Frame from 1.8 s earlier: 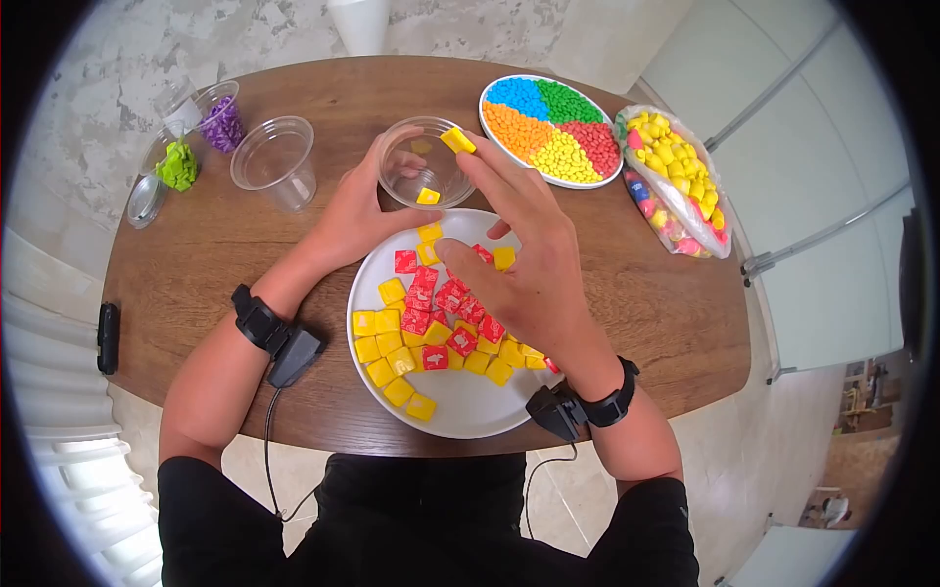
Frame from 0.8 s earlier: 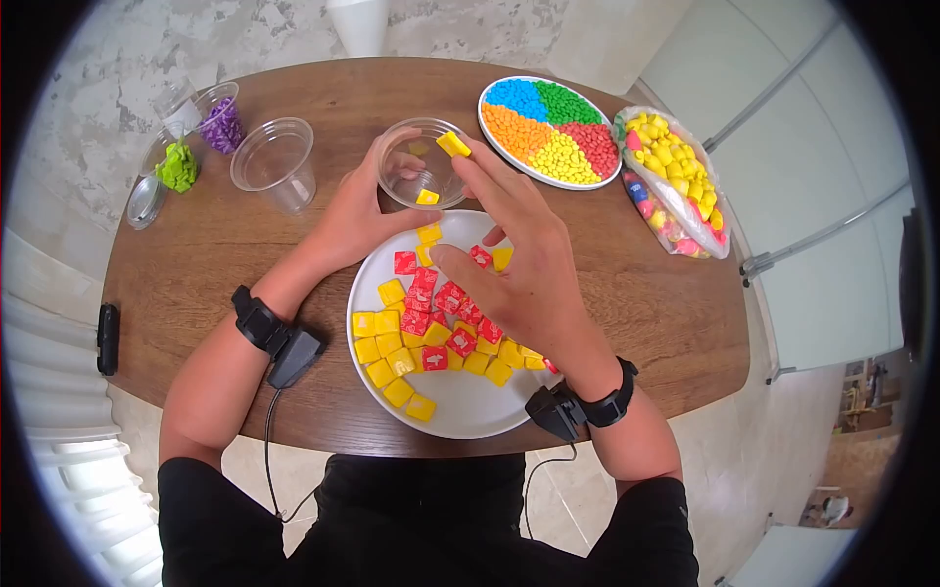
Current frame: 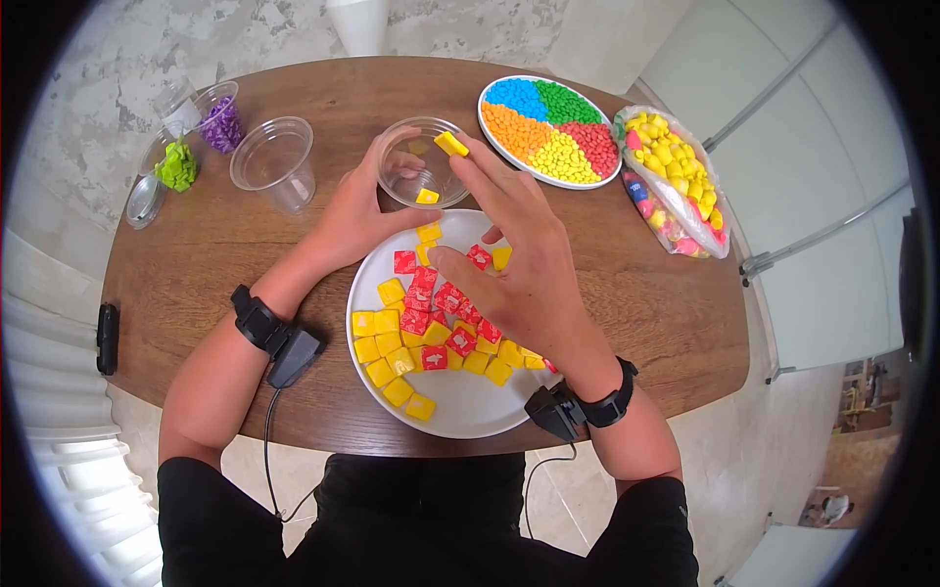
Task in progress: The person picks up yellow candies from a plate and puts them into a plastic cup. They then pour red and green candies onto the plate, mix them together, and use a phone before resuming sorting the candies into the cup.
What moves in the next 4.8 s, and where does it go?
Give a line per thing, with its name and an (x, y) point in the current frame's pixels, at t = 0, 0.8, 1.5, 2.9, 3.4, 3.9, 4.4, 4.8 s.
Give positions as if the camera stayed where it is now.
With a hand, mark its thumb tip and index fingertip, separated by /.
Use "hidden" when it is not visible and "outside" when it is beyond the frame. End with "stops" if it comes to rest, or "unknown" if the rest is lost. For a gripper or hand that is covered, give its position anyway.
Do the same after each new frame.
yellow square candy: (451, 144) (448, 145) (404, 197) stops
yellow square candy: (426, 254) (426, 254) (426, 254) (438, 271) (436, 266) (453, 175) (457, 160) (462, 158)
right hand: (441, 260)/(459, 166) (438, 264)/(458, 165) (441, 260)/(450, 154) (443, 279)/(438, 274) (445, 269)/(442, 267) (456, 237)/(464, 185) (450, 248)/(468, 174) (451, 243)/(472, 171)

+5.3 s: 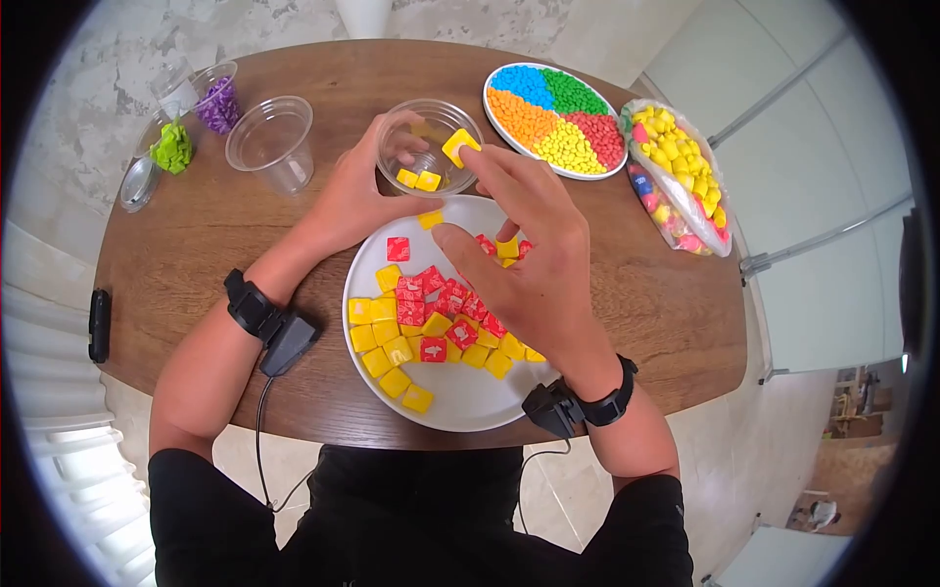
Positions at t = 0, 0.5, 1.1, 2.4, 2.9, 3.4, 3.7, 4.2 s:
right hand: (452, 234)/(464, 152) (454, 231)/(474, 161) (460, 221)/(470, 150) (459, 222)/(472, 168) (459, 222)/(473, 169) (460, 222)/(469, 158) (459, 221)/(473, 167) (455, 223)/(467, 160)

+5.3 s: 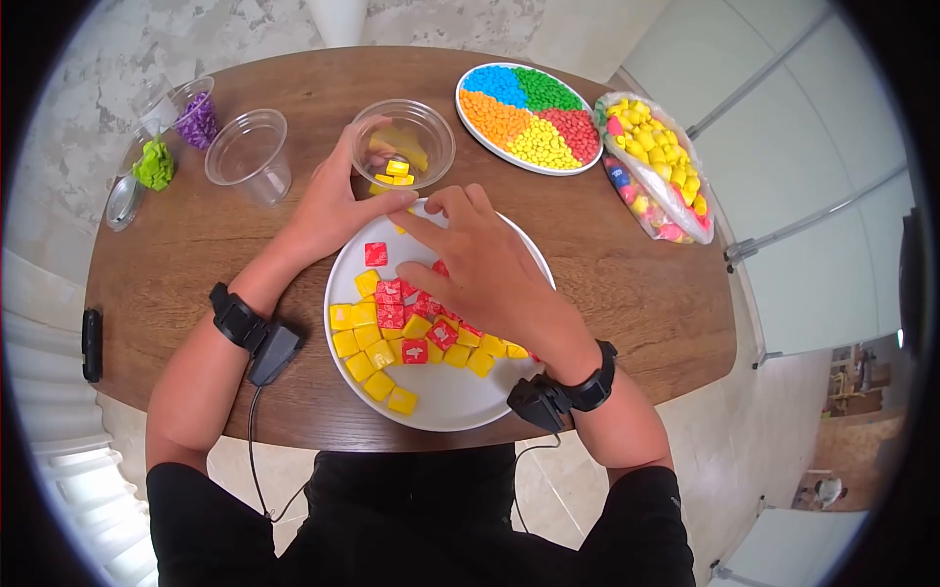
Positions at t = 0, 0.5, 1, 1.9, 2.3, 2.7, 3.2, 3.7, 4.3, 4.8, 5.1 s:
yellow square candy: (402, 225) (417, 231) (422, 247) (431, 246) (432, 244) (427, 241) (432, 238) (428, 238) (423, 242) stops
left hand: (401, 195)/(385, 120) (400, 197)/(387, 121) (402, 199)/(389, 122) (183, 65)/(286, 45) (126, 322)/(130, 338) unknown
right hand: (408, 272)/(406, 221) (410, 268)/(415, 249) (431, 256)/(429, 255) (437, 248)/(445, 256) (438, 246)/(443, 250) (433, 242)/(433, 246) (436, 239)/(438, 243) (438, 241)/(436, 239) stops

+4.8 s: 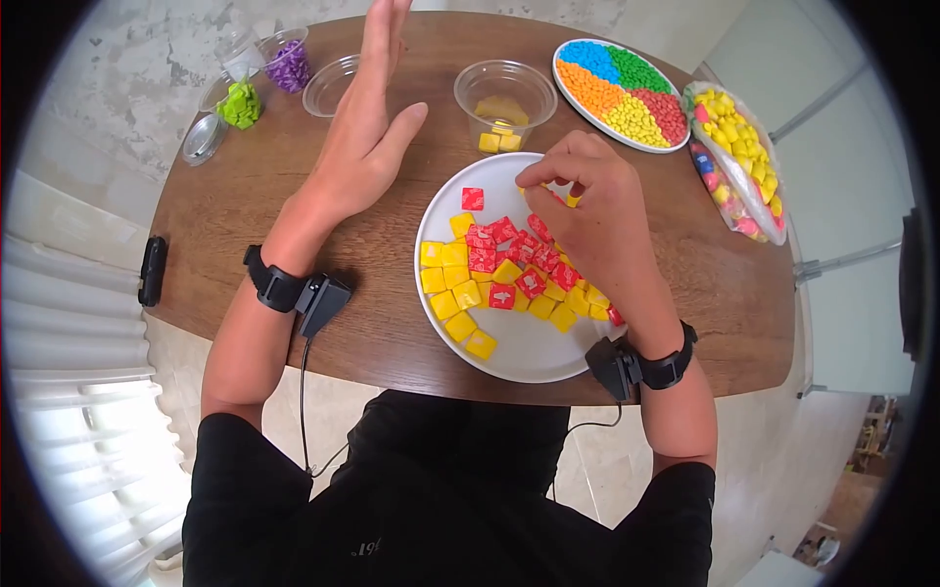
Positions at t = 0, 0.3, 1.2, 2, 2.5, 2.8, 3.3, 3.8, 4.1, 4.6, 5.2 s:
yellow square candy: (489, 142) (489, 142) (489, 142) (489, 142) (489, 142) (489, 142) (489, 142) (489, 142) (489, 142) (482, 135) (472, 125)
yellow square candy: (502, 128) (502, 128) (502, 128) (502, 128) (502, 128) (502, 128) (502, 128) (502, 128) (502, 128) (502, 131) (483, 106)
yellow square candy: (526, 188) (525, 188) (525, 188) (525, 189) (524, 188) (524, 189) (524, 191) (523, 192) (523, 190) (542, 162) (555, 136)
left hand: (422, 103)/outside (423, 103)/outside (436, 115)/outside (415, 98)/outside (426, 102)/outside (423, 109)/outside (394, 73)/outside (429, 105)/outside (463, 128)/(396, 13) (506, 158)/(488, 76) (494, 152)/(474, 71)
right hand: (535, 192)/(529, 185) (534, 191)/(531, 185) (534, 190)/(532, 189) (533, 190)/(532, 188) (533, 190)/(531, 189) (533, 191)/(531, 190) (534, 198)/(527, 184) (534, 195)/(526, 182) (536, 193)/(527, 179) (554, 169)/(540, 150) (575, 129)/(552, 148)

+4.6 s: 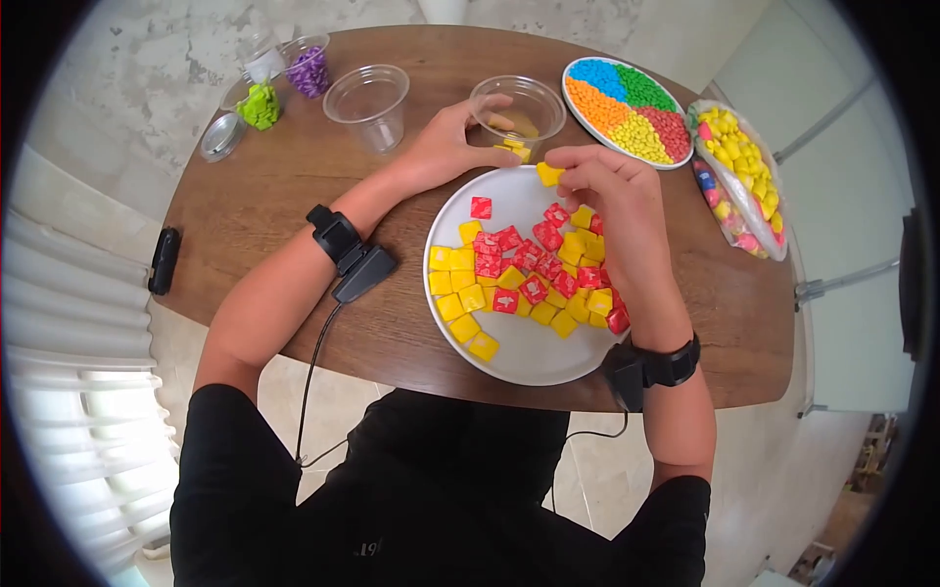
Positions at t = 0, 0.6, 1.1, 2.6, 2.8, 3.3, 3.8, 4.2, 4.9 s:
yellow square candy: (513, 144) (495, 120) (499, 132) (504, 145) (504, 145) (504, 136) (495, 130) stops
yellow square candy: (549, 173) (562, 149) (566, 146) (578, 116) (581, 128) (579, 127) (568, 142) (523, 152) (498, 155)
left hand: (515, 170)/(501, 91) (505, 163)/(488, 86) (508, 163)/(494, 91) (463, 125)/(452, 21) (474, 138)/(459, 45) (508, 160)/(502, 96) (511, 177)/(503, 93) stops
right hand: (561, 180)/(548, 162) (581, 142)/(559, 160) (590, 140)/(566, 155) (593, 113)/(581, 114) (595, 125)/(585, 125) (592, 129)/(584, 127) (588, 141)/(568, 142) (570, 142)/(557, 134) (588, 214)/(593, 206)

